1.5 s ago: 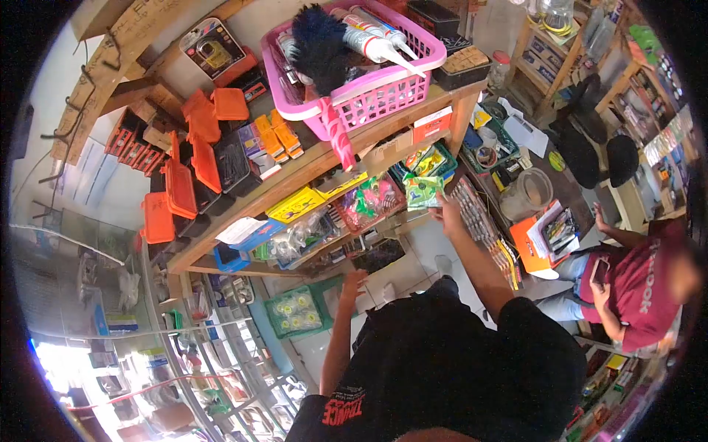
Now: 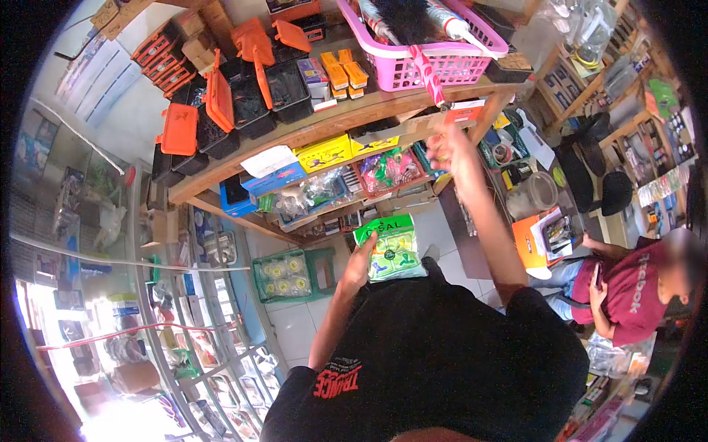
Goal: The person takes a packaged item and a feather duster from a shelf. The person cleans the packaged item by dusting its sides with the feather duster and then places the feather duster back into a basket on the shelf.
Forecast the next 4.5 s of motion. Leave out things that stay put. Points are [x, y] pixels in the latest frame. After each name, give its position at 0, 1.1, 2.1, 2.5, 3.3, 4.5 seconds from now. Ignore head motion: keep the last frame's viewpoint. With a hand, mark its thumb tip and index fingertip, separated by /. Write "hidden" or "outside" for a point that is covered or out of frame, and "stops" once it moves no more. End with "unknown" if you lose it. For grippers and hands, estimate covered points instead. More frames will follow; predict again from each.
green CISAL plastic packet: [389, 249] [364, 246] [289, 213] [296, 207] [312, 214] [324, 211]
dark blue feather duster with pink handle: [413, 31] [418, 88] [379, 224] [379, 241] [397, 234] [391, 247]
left hand: [375, 236]/[384, 233] [344, 247]/[358, 235] [275, 222]/[284, 205] [277, 220]/[287, 202] [286, 218]/[300, 199] [318, 220]/[321, 209]
right hand: [452, 130]/[433, 132] [433, 177]/[419, 155] [426, 249]/[437, 256] [428, 255]/[435, 261] [435, 267]/[438, 272] [434, 271]/[446, 283]

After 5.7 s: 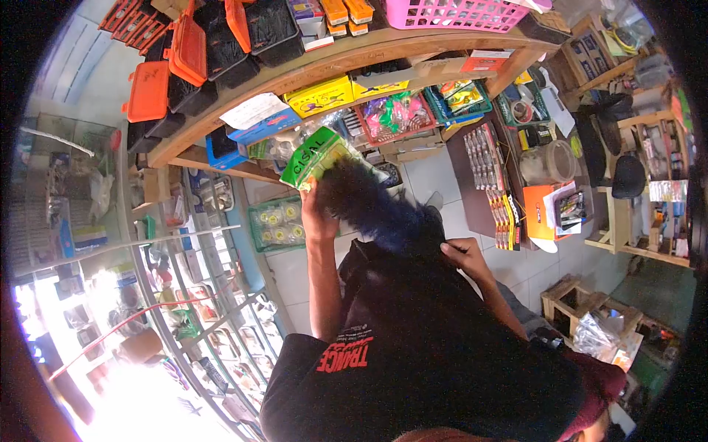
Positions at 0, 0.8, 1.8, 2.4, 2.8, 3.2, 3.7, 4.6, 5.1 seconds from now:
green CISAL plastic packet: [322, 165] [337, 183] [369, 165] [358, 161] [352, 167] [338, 169] [338, 172] [345, 181] [350, 185]
dark blue feather duster with pink handle: [394, 218] [397, 194] [388, 209] [384, 210] [385, 227] [405, 200] [408, 197] [397, 197] [403, 190]
left hand: [315, 181]/[312, 165] [330, 195]/[329, 172] [337, 210]/[346, 172] [306, 188]/[330, 168] [309, 177]/[334, 159] [322, 170]/[342, 158] [312, 176]/[333, 160] [330, 176]/[343, 162] [332, 178]/[346, 166]

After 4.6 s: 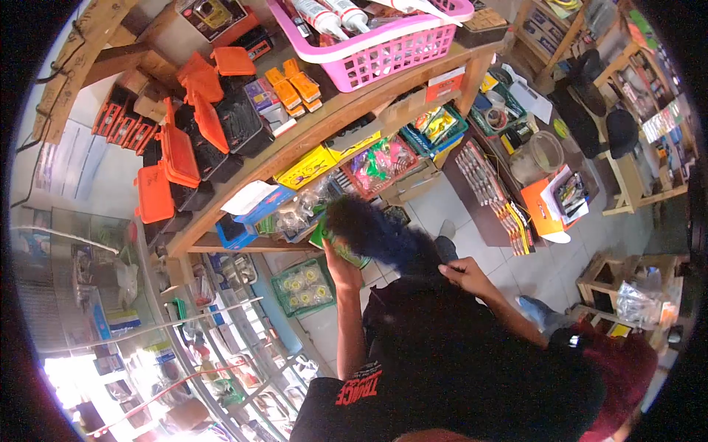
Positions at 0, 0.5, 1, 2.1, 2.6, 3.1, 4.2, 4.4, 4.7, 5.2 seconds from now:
green CISAL plastic packet: [343, 241] [348, 243] [349, 247] [388, 248] [406, 261] [410, 248] [315, 216] [310, 219] [311, 226] [334, 236]
dark blue feather duster with pink handle: [393, 243] [396, 236] [387, 235] [420, 189] [403, 189] [345, 231] [383, 253] [389, 241] [390, 241] [400, 208]
left hand: [328, 240]/[337, 224] [330, 241]/[341, 226] [330, 244]/[345, 228] [345, 243]/[367, 227] [370, 240]/[397, 231] [374, 260]/[397, 248] [290, 233]/[309, 210] [287, 233]/[304, 209] [287, 235]/[307, 210] [297, 240]/[322, 216]
right hand: [441, 272]/[451, 281] [443, 268]/[454, 280] [437, 271]/[450, 283] [441, 257]/[444, 238] [428, 262]/[429, 244] [399, 276]/[409, 259] [441, 273]/[446, 275] [443, 272]/[447, 275] [444, 272]/[455, 278] [442, 259]/[443, 248]

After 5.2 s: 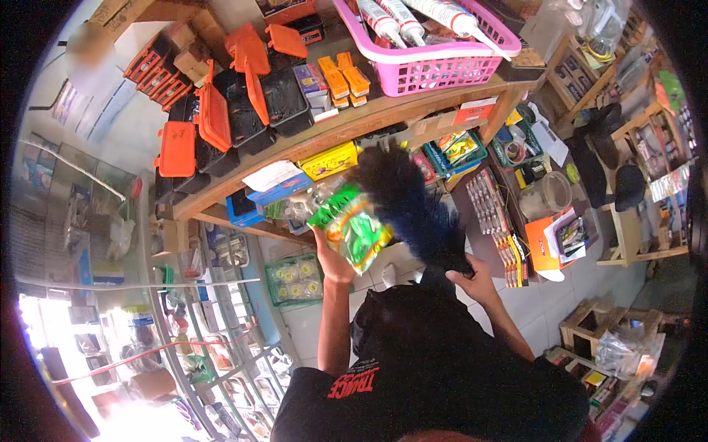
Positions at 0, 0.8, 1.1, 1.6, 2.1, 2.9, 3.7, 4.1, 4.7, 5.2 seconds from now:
green CISAL plastic packet: [352, 229] [399, 267] [398, 267] [399, 269] [402, 270] [404, 271] [411, 271] [423, 266] [412, 206] [423, 185]
dark blue feather duster with pink handle: [418, 215] [411, 168] [417, 164] [416, 169] [433, 168] [438, 172] [456, 172] [479, 176] [474, 199] [474, 238]
left hand: [315, 226]/[344, 207] [362, 247]/[400, 243] [363, 246]/[399, 244] [373, 250]/[400, 252] [376, 252]/[402, 255] [381, 256]/[400, 257] [391, 254]/[401, 251] [400, 248]/[417, 249] [381, 201]/[401, 190] [392, 186]/[415, 172]
right hand: [449, 271]/[452, 261] [426, 245]/[429, 227] [424, 243]/[430, 227] [427, 246]/[432, 229] [433, 246]/[439, 229] [436, 248]/[450, 242] [444, 247]/[460, 244] [466, 244]/[473, 242] [500, 256]/[490, 270] [508, 282]/[510, 293]

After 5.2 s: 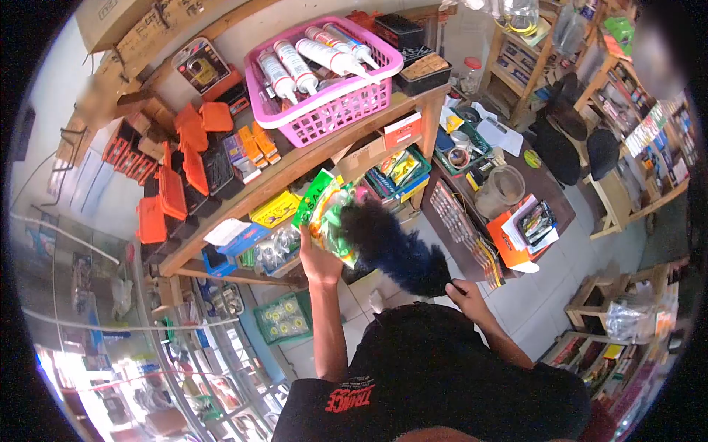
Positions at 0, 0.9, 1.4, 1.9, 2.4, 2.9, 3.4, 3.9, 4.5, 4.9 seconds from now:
green CISAL plastic packet: [332, 219] [379, 236] [393, 239] [388, 243] [391, 264] [377, 257] [368, 254] [380, 254] [344, 203] [360, 187]
dark blue feather duster with pink handle: [403, 254] [455, 187] [447, 188] [445, 191] [398, 171] [366, 169] [352, 174] [364, 172] [396, 194] [429, 204]
left hand: [304, 226]/[323, 209] [343, 235]/[363, 221] [358, 237]/[377, 223] [351, 241]/[364, 227] [355, 249]/[376, 240] [384, 285]/[377, 255] [370, 282]/[368, 255] [376, 268]/[379, 242] [339, 201]/[353, 188] [343, 198]/[359, 180]
right hand: [446, 289]/[454, 299] [455, 252]/[451, 246] [434, 253]/[434, 241] [428, 256]/[430, 245] [420, 237]/[423, 235] [395, 233]/[398, 228] [393, 235]/[395, 224] [406, 240]/[408, 228] [447, 236]/[450, 246] [471, 238]/[479, 249]

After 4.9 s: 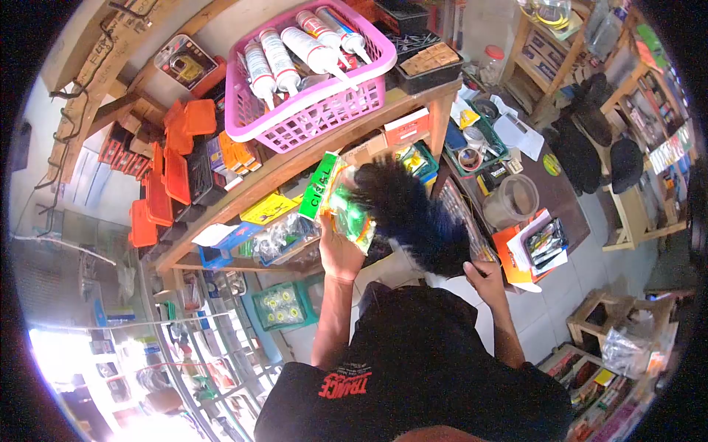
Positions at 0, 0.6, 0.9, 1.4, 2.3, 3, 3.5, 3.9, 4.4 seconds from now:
green CISAL plastic packet: [341, 204] [338, 212] [351, 204] [374, 195] [373, 215] [410, 249] [401, 223] [395, 202] [387, 209]
dark blue feather duster with pink handle: [421, 223] [419, 234] [428, 227] [445, 243] [438, 235] [456, 265] [449, 264] [429, 243] [430, 256]
left hand: [321, 216]/[340, 197] [320, 228]/[342, 207] [329, 222]/[351, 200] [350, 213]/[377, 192] [362, 226]/[377, 213] [385, 269]/[402, 249] [385, 266]/[388, 246] [392, 254]/[382, 229] [394, 254]/[386, 234]
right hand: [463, 268]/[471, 280] [468, 266]/[479, 279] [476, 259]/[485, 275] [495, 267]/[502, 282] [482, 273]/[492, 287] [513, 281]/[521, 291] [510, 293]/[519, 304] [486, 289]/[486, 299] [484, 296]/[483, 303]

